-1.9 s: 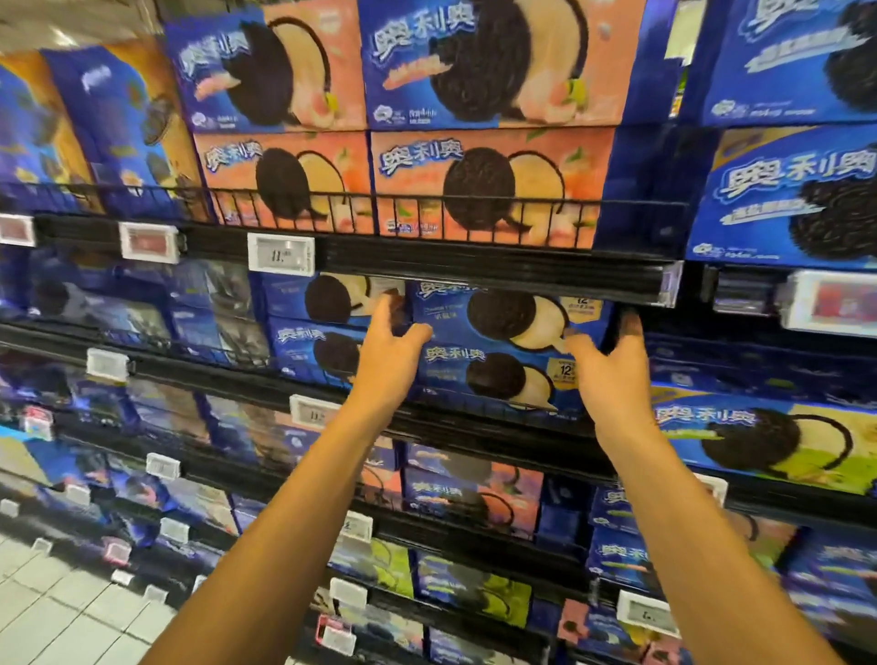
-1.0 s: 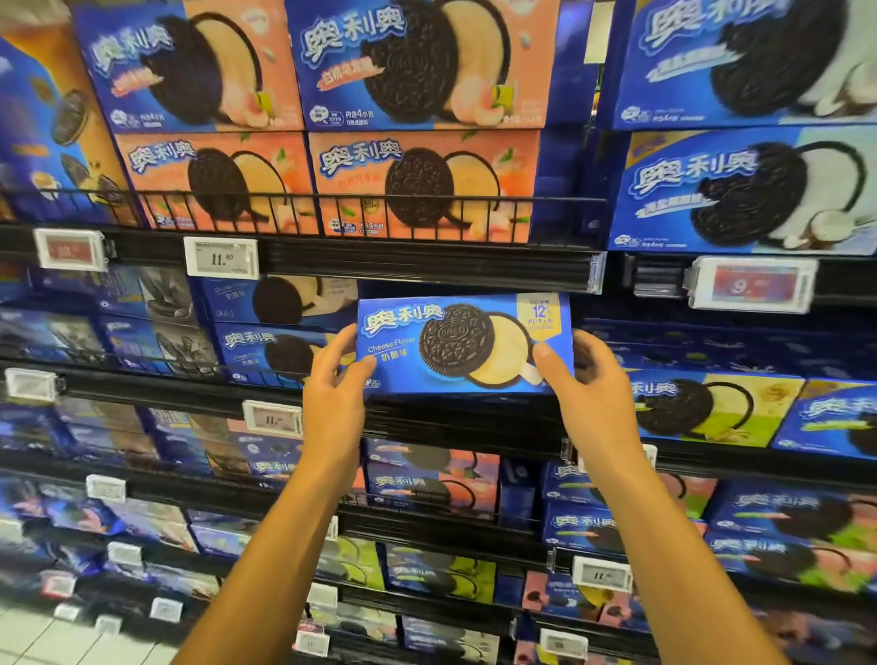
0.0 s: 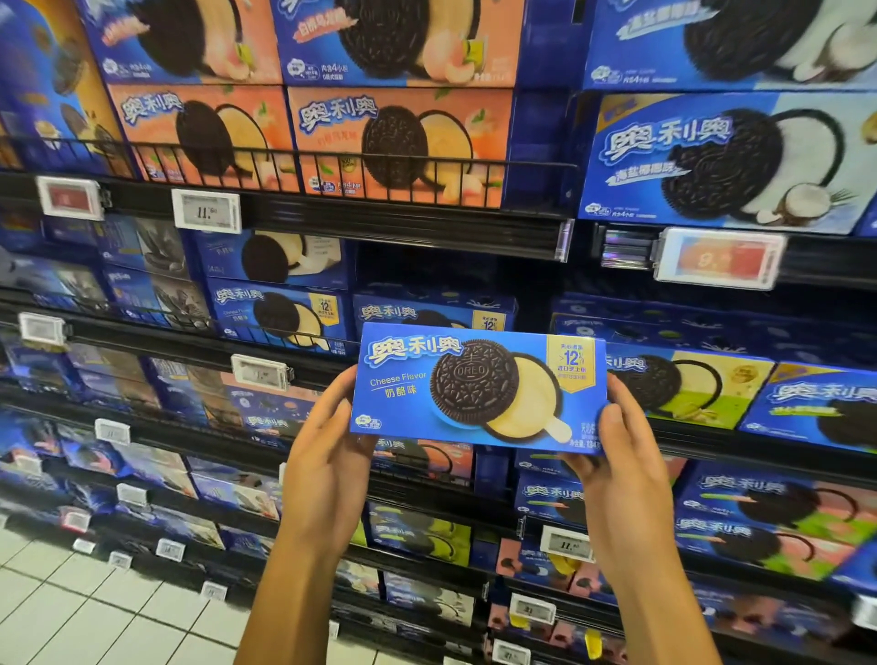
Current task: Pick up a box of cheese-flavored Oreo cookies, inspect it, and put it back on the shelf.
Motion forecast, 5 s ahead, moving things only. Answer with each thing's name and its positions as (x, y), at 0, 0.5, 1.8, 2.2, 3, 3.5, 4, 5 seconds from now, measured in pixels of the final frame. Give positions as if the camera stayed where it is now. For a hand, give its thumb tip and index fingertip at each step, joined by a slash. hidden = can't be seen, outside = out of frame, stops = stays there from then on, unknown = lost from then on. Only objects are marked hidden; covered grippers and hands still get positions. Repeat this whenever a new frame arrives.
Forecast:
blue cheese-flavored Oreo box: (480, 387) (484, 378) (506, 399) (504, 402) (486, 406) (504, 395) (504, 355) (507, 374)
left hand: (343, 399)/(360, 368) (359, 391)/(371, 364) (485, 399)/(475, 335) (474, 399)/(464, 337) (369, 408)/(395, 385) (392, 400)/(416, 384) (479, 375)/(470, 336) (405, 385)/(460, 352)
right hand: (607, 413)/(600, 377) (610, 406)/(593, 380) (547, 457)/(532, 446) (547, 456)/(530, 440) (622, 435)/(601, 400) (628, 428)/(585, 399) (514, 369)/(500, 333) (661, 393)/(644, 353)

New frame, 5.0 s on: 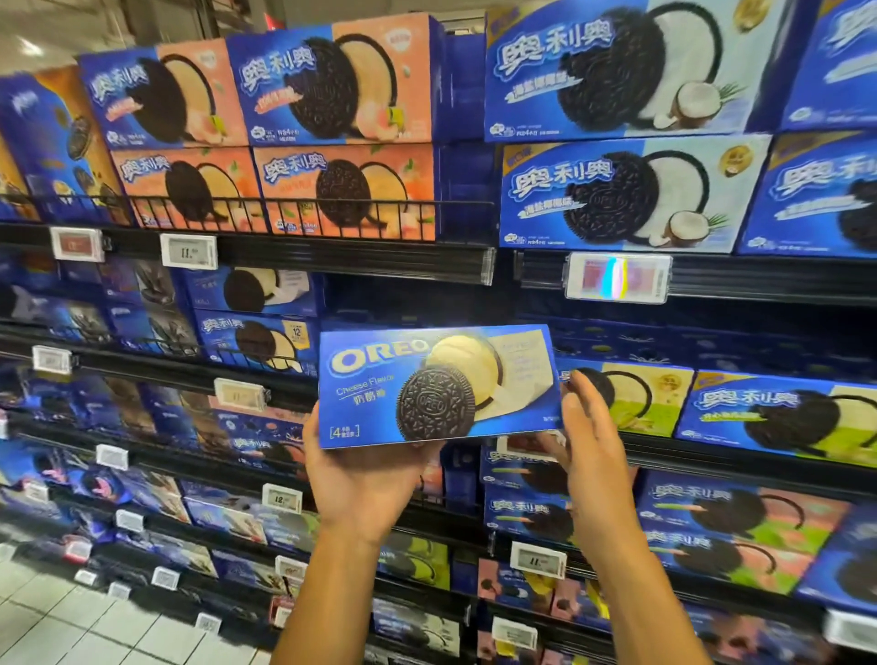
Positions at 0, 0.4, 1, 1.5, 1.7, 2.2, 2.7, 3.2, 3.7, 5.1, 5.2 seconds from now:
blue cheese-flavored Oreo box: (438, 385) (477, 405) (516, 390) (541, 384) (532, 381) (481, 365) (422, 361) (384, 356) (386, 364) (349, 362) (334, 355)
left hand: (349, 397)/(400, 367) (395, 412)/(454, 384) (413, 401)/(422, 364) (427, 379)/(435, 350) (419, 372)/(426, 346) (372, 356)/(381, 330) (326, 344)/(328, 321) (296, 337)/(295, 322) (308, 355)/(321, 329) (262, 347)/(311, 338) (261, 342)/(310, 333)
right hand: (568, 398)/(564, 365) (611, 411)/(590, 375) (640, 415)/(641, 367) (662, 432)/(684, 375) (650, 431)/(675, 372) (591, 413)/(609, 362) (535, 420)/(551, 361) (481, 408)/(515, 358) (472, 385)/(481, 343) (441, 364)/(443, 334) (360, 353)/(366, 322)

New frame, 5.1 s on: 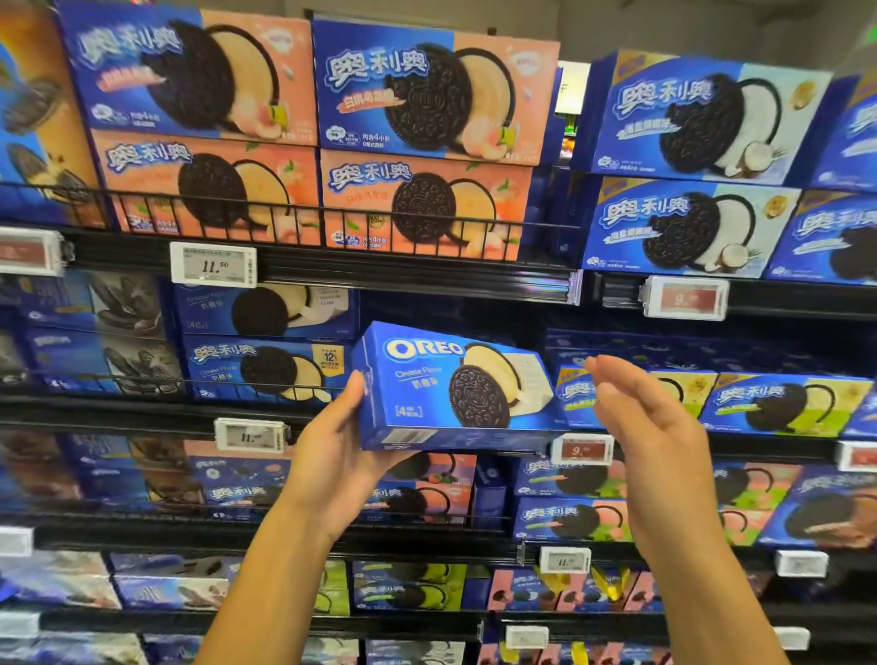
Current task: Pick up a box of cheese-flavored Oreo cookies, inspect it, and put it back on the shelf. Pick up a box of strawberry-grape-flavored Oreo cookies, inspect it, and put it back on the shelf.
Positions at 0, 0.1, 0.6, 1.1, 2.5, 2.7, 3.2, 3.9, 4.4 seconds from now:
blue cheese-flavored Oreo box: (460, 389) (457, 383) (531, 368) (488, 413) (445, 314) (445, 315) stops
left hand: (361, 380)/(399, 366) (376, 374)/(412, 360) (464, 389)/(490, 351) (395, 443)/(393, 412) (377, 309)/(374, 306) (374, 308)/(366, 306) (379, 320)/(365, 317) (355, 337)/(342, 316) (346, 495)/(356, 488)
right hand: (597, 386)/(590, 356) (555, 382)/(547, 349) (566, 382)/(538, 362) (597, 434)/(555, 406) (515, 311)/(516, 313) (510, 316)/(514, 317) (504, 327)/(515, 314) (512, 345)/(527, 322) (480, 496)/(470, 496)

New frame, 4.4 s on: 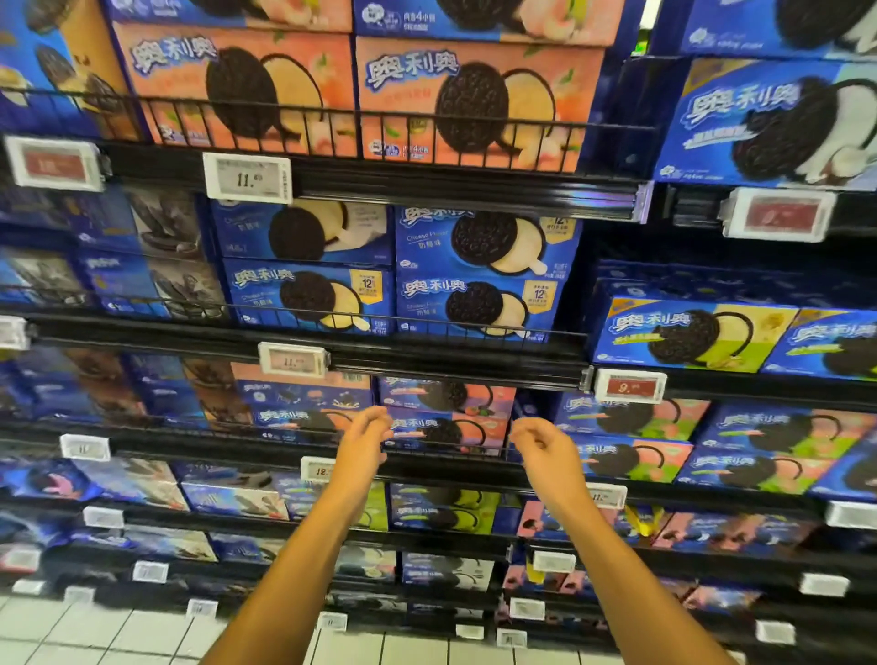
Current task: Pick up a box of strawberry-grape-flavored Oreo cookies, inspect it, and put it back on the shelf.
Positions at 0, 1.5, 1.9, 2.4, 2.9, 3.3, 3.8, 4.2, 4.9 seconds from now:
blue and pink strawberry-grape Oreo box: (447, 396) (469, 421) (494, 470) (497, 455) (491, 433) (501, 429) (496, 420) stops
left hand: (386, 421)/(395, 415) (400, 418)/(387, 410) (408, 468)/(411, 448) (397, 466)/(396, 436) (383, 451)/(388, 426) (395, 448)/(391, 413) (384, 439)/(390, 411) (377, 437)/(386, 412) (386, 436)/(384, 399)
right hand: (518, 428)/(509, 428) (526, 433)/(525, 417) (570, 476)/(567, 461) (588, 474)/(582, 452) (594, 454)/(594, 430) (586, 458)/(593, 424) (592, 452)/(602, 411) (597, 449)/(599, 414) (610, 446)/(591, 425)

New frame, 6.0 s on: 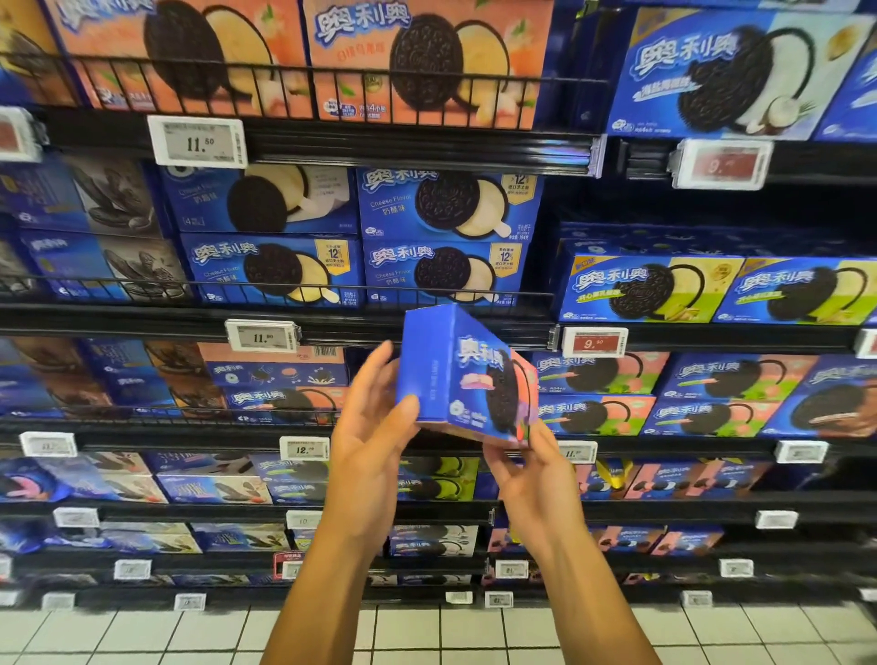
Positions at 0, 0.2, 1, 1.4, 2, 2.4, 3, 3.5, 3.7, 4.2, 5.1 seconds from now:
blue and pink strawberry-grape Oreo box: (469, 376) (471, 378) (455, 384) (459, 382) (461, 380) (465, 381) (472, 379) (467, 373) (460, 372) (416, 375) (415, 389)
left hand: (415, 398)/(399, 349) (375, 402)/(373, 362) (360, 409)/(362, 385) (364, 409)/(368, 386) (376, 418)/(368, 390) (377, 417)/(367, 386) (377, 412)/(361, 371) (380, 404)/(359, 360) (423, 408)/(423, 373) (388, 388)/(408, 369) (316, 406)/(356, 377)
right hand: (523, 425)/(507, 409) (545, 413)/(543, 391) (564, 398)/(534, 380) (567, 398)/(534, 379) (567, 397)/(537, 380) (570, 398)/(540, 379) (576, 402)/(541, 379) (563, 390)/(533, 371) (512, 391)/(495, 367) (454, 405)/(433, 372) (522, 402)/(514, 381)

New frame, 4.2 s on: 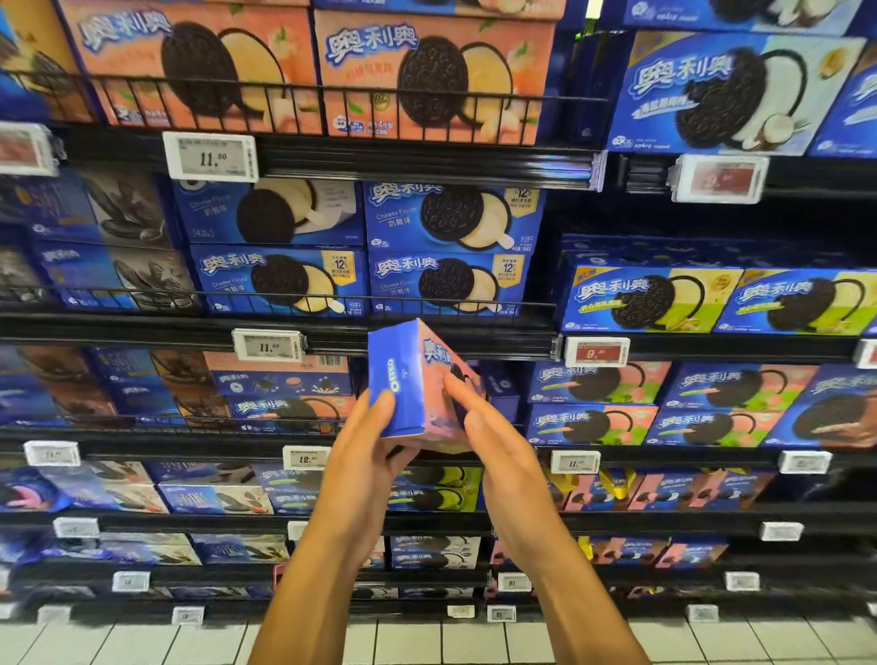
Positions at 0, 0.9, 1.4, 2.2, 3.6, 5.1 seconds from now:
blue and pink strawberry-grape Oreo box: (422, 384) (421, 398) (420, 394) (476, 404) (439, 424) (468, 424)
left hand: (395, 397)/(414, 378) (323, 415)/(362, 386) (317, 411)/(357, 381) (432, 422)/(447, 374) (332, 427)/(338, 403) (393, 435)/(389, 399)
right hand: (460, 414)/(439, 381) (527, 411)/(518, 390) (524, 402)/(524, 385) (504, 408)/(478, 386) (536, 427)/(528, 402) (532, 440)/(515, 433)

